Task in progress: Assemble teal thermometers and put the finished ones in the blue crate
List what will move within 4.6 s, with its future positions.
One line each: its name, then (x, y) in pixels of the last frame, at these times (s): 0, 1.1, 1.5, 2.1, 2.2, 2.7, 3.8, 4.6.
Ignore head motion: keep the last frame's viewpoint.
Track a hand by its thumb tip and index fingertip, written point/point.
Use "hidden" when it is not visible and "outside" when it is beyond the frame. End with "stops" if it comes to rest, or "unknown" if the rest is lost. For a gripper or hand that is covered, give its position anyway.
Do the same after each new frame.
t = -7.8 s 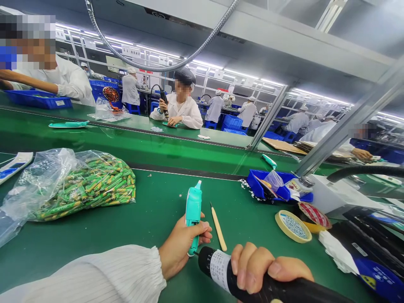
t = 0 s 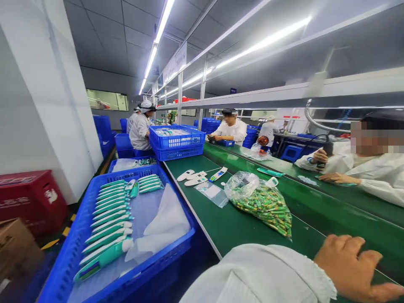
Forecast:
teal thermometer with white cap: (103, 260) (113, 248) (234, 217) (393, 293) (396, 299) outside outside outside
left hand: outside/(385, 252) (120, 245)/(116, 244) (237, 228)/(226, 224) (362, 294)/(376, 283) (353, 287)/(384, 291) outside (367, 293)/(337, 240) (366, 288)/(355, 258)

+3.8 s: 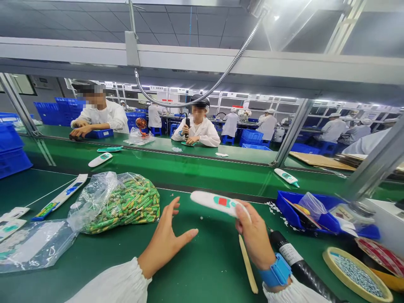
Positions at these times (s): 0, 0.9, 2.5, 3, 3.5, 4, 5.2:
black electric screwdriver: (303, 270) (303, 270) hidden (315, 282) outside (364, 276) (369, 289)
teal thermometer with white cap: (221, 205) (222, 195) (227, 251) (223, 253) (222, 256) (224, 260) (224, 261)
left hand: (193, 229)/(180, 198) (196, 218)/(192, 201) (206, 263)/(223, 239) (220, 226)/(235, 250) (215, 226)/(235, 243) (215, 228)/(239, 251) (216, 231)/(238, 251)
right hand: (233, 205)/(227, 203) (236, 196)/(227, 200) unknown

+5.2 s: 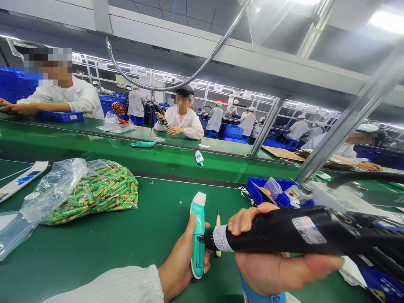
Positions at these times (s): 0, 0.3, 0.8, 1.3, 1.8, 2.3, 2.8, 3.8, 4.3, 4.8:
black electric screwdriver: (294, 232) (306, 236) (307, 238) (290, 256) hidden (314, 277) outside (304, 246) (301, 252) (297, 258)
teal thermometer with white cap: (198, 236) (195, 233) (194, 232) (190, 229) (190, 227) (194, 231) (206, 233) (221, 215) (237, 225) (204, 219)
left hand: (193, 211)/(211, 227) (203, 219)/(207, 228) (211, 227)/(206, 223) (208, 229)/(202, 222) (209, 228)/(200, 220) (214, 232)/(206, 225) (234, 243)/(218, 232) (226, 197)/(227, 207) (208, 220)/(220, 222) (217, 248)/(212, 235)
right hand: (360, 265)/(262, 208) outside/(293, 210) outside/(296, 212) (313, 245)/(291, 227) (293, 259)/(268, 249) (333, 263)/(322, 246) (388, 287)/(338, 282) (289, 274)/(279, 268) unknown

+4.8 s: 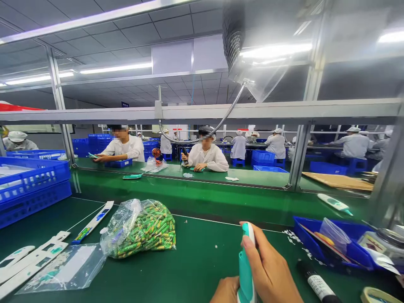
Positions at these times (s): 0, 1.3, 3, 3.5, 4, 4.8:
teal thermometer with white cap: (246, 268) (215, 245) outside outside outside outside
white thermometer front cover: hidden (239, 252) (232, 238) stops
left hand: outside/(261, 295) (226, 274)/(221, 259) outside/(253, 298) outside/(250, 301) outside (220, 261)/(218, 237)
right hand: (246, 235)/(239, 227) (237, 220)/(245, 234) unknown

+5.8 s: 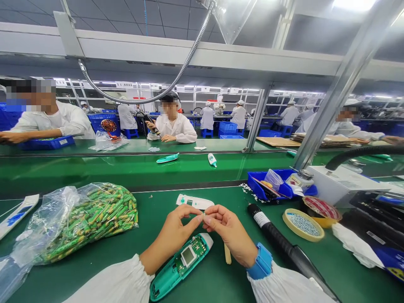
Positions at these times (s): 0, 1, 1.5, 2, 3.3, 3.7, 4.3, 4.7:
teal thermometer with white cap: (182, 265) (182, 265) (182, 265) (186, 254) (191, 256) (189, 262) stops
small white part: (204, 214) (208, 220) outside hidden (211, 268) (211, 270) (211, 267) (210, 273)
left hand: (201, 215)/(205, 215) (208, 219)/(209, 222) unknown
right hand: (204, 215)/(206, 214) (210, 217)/(210, 224) outside (343, 270)/(345, 276) (207, 268)/(209, 271) (207, 273)/(206, 267) (212, 264)/(209, 273) (209, 275)/(211, 287)

